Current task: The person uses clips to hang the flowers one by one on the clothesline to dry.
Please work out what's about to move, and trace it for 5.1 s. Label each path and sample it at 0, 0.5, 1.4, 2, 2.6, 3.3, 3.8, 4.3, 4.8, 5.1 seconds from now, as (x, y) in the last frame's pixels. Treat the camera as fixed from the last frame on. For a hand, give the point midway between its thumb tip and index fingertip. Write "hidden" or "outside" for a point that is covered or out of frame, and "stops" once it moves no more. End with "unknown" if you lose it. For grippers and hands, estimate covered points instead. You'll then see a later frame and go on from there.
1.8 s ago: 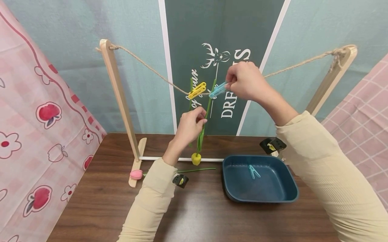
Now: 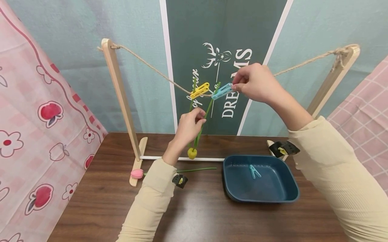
left hand: (209, 117) (209, 117) (208, 118) (206, 119) (204, 121) (200, 122) (198, 125) (195, 130) (194, 133) (193, 136)
right hand: (238, 87) (239, 92) (242, 101) (247, 109) (250, 114) (252, 121) (255, 131) (258, 141) (261, 148) (263, 152)

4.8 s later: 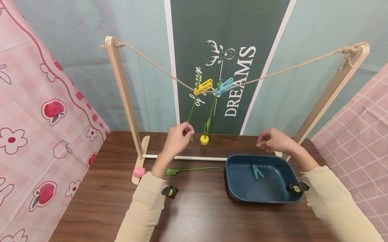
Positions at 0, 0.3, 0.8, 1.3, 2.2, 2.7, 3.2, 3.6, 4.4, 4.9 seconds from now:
left hand: (197, 132) (196, 135) (194, 144) (190, 154) (187, 159) (186, 160) (186, 161) stops
right hand: (264, 147) (266, 151) (267, 155) (267, 159) (268, 165) (268, 169) (269, 173) (270, 177) (270, 173) (272, 172)

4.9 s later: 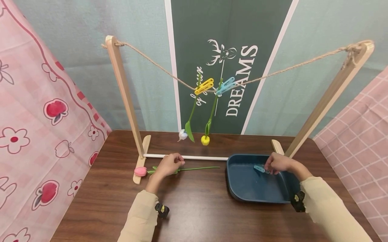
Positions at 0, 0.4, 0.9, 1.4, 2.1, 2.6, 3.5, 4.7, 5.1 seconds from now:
light blue clothespin: (261, 169) (260, 166) (255, 162) (247, 159) (232, 163) (222, 167) (218, 170) (216, 163) (216, 163)
left hand: (186, 163) (188, 163) (191, 162) (196, 162) (207, 164) (214, 167) (215, 169) (212, 164) (212, 164)
right hand: (273, 172) (273, 170) (269, 165) (262, 162) (245, 166) (235, 170) (229, 172) (227, 163) (226, 165)

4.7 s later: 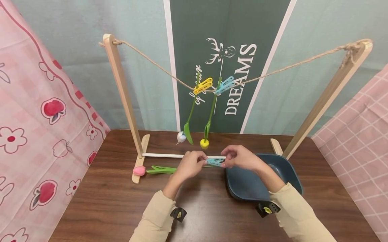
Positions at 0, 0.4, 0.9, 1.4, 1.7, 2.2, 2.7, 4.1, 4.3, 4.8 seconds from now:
light blue clothespin: (215, 162) (214, 162) (215, 161) (215, 161) (215, 158) (216, 157) (221, 159) (229, 159) stops
left hand: (211, 163) (211, 163) (211, 164) (212, 164) (212, 162) (209, 160) (198, 161) (189, 169) stops
right hand: (226, 162) (225, 164) (226, 163) (227, 162) (227, 159) (228, 159) (232, 160) (240, 159) stops

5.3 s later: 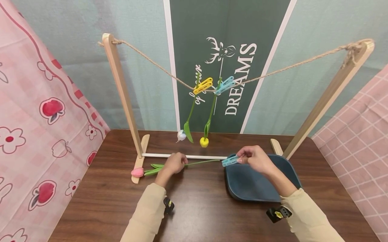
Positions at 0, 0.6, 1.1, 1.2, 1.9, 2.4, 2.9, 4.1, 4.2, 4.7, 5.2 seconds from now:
light blue clothespin: (230, 161) (232, 160) (233, 159) (233, 159) (234, 160) (235, 160) (236, 160) (236, 156) (236, 156) (239, 147) (244, 139)
pink tulip: (177, 166) (178, 160) (186, 154) (188, 152) (204, 139) (211, 132) (216, 123) (221, 116) stops
left hand: (187, 166) (188, 160) (195, 154) (197, 152) (212, 139) (218, 130) (223, 123) (227, 117) stops
right hand: (243, 161) (244, 160) (245, 160) (245, 159) (246, 159) (247, 159) (248, 160) (249, 156) (249, 155) (252, 146) (257, 137)

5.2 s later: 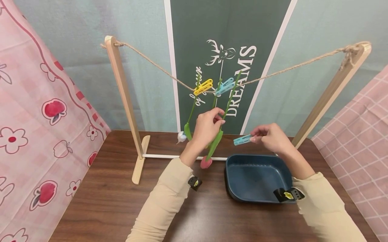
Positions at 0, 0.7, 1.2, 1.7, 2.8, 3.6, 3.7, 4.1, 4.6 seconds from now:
light blue clothespin: (243, 140) (245, 121) (248, 112) (251, 104) (254, 82) (251, 77) (251, 77) (249, 82) (249, 85)
right hand: (256, 139) (261, 118) (264, 109) (267, 100) (270, 79) (267, 71) (266, 72) (265, 76) (265, 78)

